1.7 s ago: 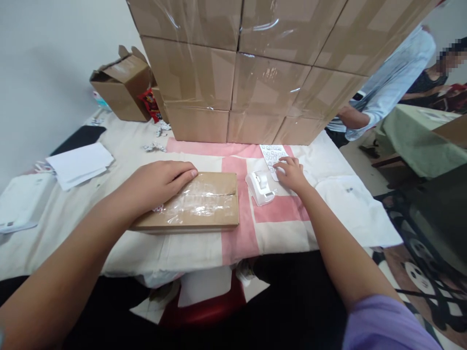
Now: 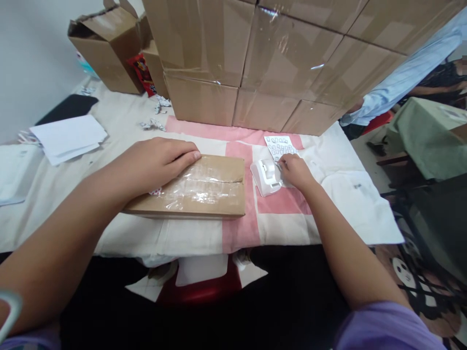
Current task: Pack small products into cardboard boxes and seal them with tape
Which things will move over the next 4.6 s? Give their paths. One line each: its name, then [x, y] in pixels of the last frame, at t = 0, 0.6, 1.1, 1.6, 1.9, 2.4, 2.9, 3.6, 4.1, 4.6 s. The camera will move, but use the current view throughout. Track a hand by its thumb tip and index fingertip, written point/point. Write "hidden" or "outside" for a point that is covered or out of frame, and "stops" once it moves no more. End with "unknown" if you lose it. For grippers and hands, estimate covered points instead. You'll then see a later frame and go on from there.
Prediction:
taped brown cardboard box: [190, 187] [190, 187] [174, 175] [177, 175] [180, 174] [248, 128] [356, 158] [349, 145] stops
cardboard box with tabbed flaps: [108, 49] [108, 49] [108, 49] [108, 49] [108, 49] [108, 49] [108, 49] [108, 49] [107, 47] outside
pink and white wipes pack: [87, 66] [87, 66] [87, 66] [87, 66] [87, 66] hidden hidden hidden [95, 54] outside
left hand: [199, 156]/[195, 165] [200, 155]/[193, 166] [181, 137]/[174, 150] [184, 143]/[179, 153] [186, 147]/[185, 151] [94, 93]/[104, 94] [181, 151]/[182, 153] unknown
right hand: [283, 164]/[279, 167] [288, 161]/[287, 161] [234, 180]/[240, 177] [235, 180]/[239, 180] [241, 191]/[256, 142] [295, 165]/[324, 122] [355, 163]/[397, 162] [140, 92]/[125, 55] [114, 53]/[107, 44] outside

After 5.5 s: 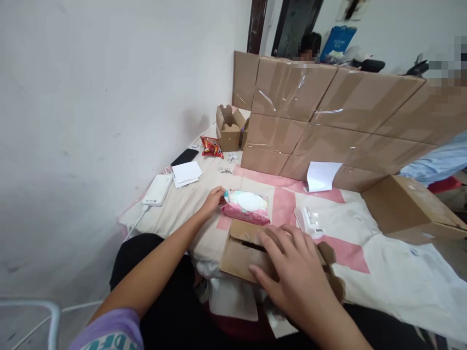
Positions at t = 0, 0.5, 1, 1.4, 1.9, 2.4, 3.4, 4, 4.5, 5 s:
cardboard box with tabbed flaps: [270, 257] [275, 252] [276, 240] [276, 244] [280, 243] [290, 233] [282, 219] [280, 217] stops
pink and white wipes pack: [246, 205] [246, 203] [246, 199] [247, 195] [236, 185] [252, 195] [291, 219] [295, 221] [287, 219] [293, 220]
left hand: [227, 190]/[222, 196] [224, 193]/[223, 190] [231, 215]/[235, 192] [237, 212]/[234, 192] [230, 191]/[225, 183] unknown
right hand: [254, 262]/[255, 238] [252, 282]/[258, 248] [281, 256]/[273, 248] [271, 268]/[273, 229] [264, 276]/[276, 229] [293, 237]/[302, 203] [299, 225]/[298, 224] [302, 220]/[304, 224] [318, 229]/[309, 219] [324, 234]/[314, 221]

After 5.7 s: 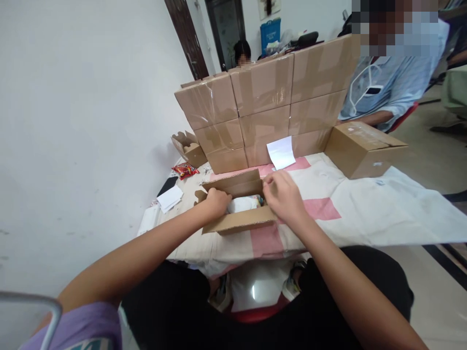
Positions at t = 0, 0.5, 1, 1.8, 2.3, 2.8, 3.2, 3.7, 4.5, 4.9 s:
cardboard box with tabbed flaps: [238, 202] [233, 203] [222, 200] [222, 204] [216, 199] [214, 196] stops
pink and white wipes pack: [243, 204] [234, 205] [234, 205] hidden hidden hidden hidden hidden hidden hidden
left hand: [221, 205]/[226, 201] [199, 205]/[205, 198] [197, 208]/[199, 191] [206, 221]/[211, 211] [207, 209]/[216, 202] [205, 206]/[213, 197] [211, 213]/[214, 201] [277, 189]/[279, 185] [287, 209]/[280, 178] [283, 203]/[274, 176]
right hand: [268, 184]/[268, 187] [260, 190]/[254, 188] unknown

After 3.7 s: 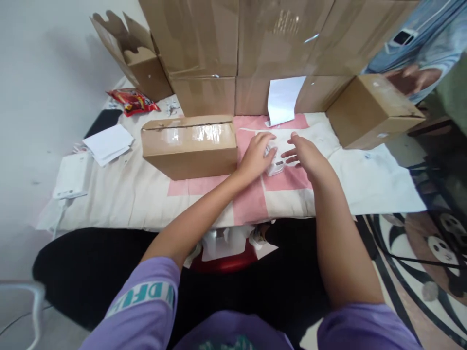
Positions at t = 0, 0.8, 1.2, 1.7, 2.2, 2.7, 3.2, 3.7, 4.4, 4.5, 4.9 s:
white tape dispenser: [276, 158] [276, 161] [271, 158] [269, 156] [270, 156] [271, 156] [269, 156] stops
left hand: [276, 150]/[279, 145] [279, 175]/[281, 137] [276, 168]/[274, 132] [274, 168]/[275, 136] [274, 168]/[276, 136] [274, 169]/[276, 137] [278, 169]/[276, 139] [276, 161]/[272, 134] [276, 161]/[271, 133] [276, 161]/[271, 133] [275, 161]/[267, 133]
right hand: [290, 131]/[285, 145] [289, 143]/[288, 147] [282, 155]/[287, 159] [278, 166]/[279, 170] [281, 166]/[284, 167] [277, 168]/[282, 171] [279, 169]/[283, 170] [276, 164]/[283, 170] [277, 167]/[282, 169] [277, 168]/[282, 170] [276, 174]/[281, 175]

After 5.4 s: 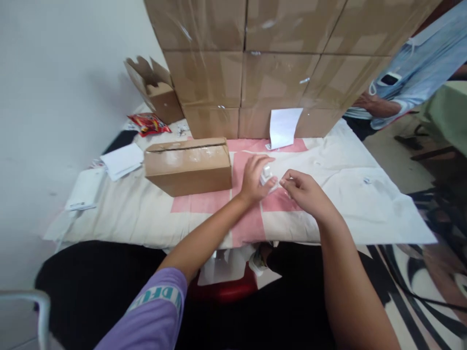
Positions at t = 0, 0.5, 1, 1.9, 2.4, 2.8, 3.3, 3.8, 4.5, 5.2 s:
cardboard box with tabbed flaps: [190, 166] [190, 166] [190, 166] [176, 184] [181, 182] [176, 182] [178, 184] [175, 186] [179, 187] [184, 187]
strip of clear tape: [277, 186] [226, 209] [178, 177] [177, 173] [185, 164] [175, 163] [185, 172] [170, 174] [172, 177] hidden
left hand: [279, 175]/[275, 162] [227, 203]/[220, 206] [149, 152]/[164, 161] [179, 150]/[184, 165] [185, 171]/[186, 163] [172, 140]/[173, 149] [179, 156]/[178, 162] [175, 160]/[162, 162] [177, 179]/[166, 168] [186, 167]/[185, 164]
right hand: [282, 182]/[287, 189] [227, 207]/[231, 215] [243, 169]/[254, 149] [200, 168]/[195, 162] [199, 168]/[194, 164] [198, 167]/[195, 164] [203, 171]/[195, 165] [209, 184]/[198, 173] stops

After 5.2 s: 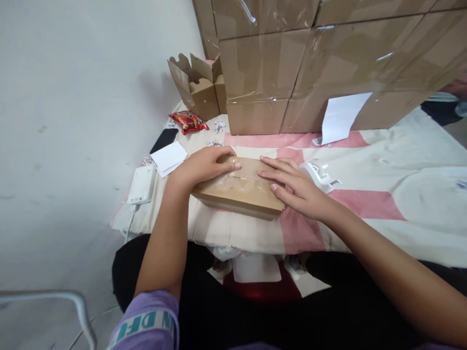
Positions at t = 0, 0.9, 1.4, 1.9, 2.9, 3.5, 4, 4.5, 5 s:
white sticker sheet: [342, 118] [342, 118] [342, 118] [350, 112] [345, 160] [346, 155] stops
left hand: [241, 167]/[235, 163] [230, 180]/[227, 150] [232, 177]/[228, 152] [229, 179]/[230, 156] [228, 179]/[228, 159] [231, 180]/[228, 159] [231, 180]/[228, 159] [230, 180]/[229, 158] [228, 183]/[229, 158]
right hand: [272, 186]/[256, 176] [359, 157]/[346, 153] [345, 172]/[338, 163] [340, 141]/[336, 143] [357, 170]/[350, 168] [337, 166]/[336, 162] [333, 171]/[330, 171] [337, 168]/[331, 169] [339, 167]/[334, 169]

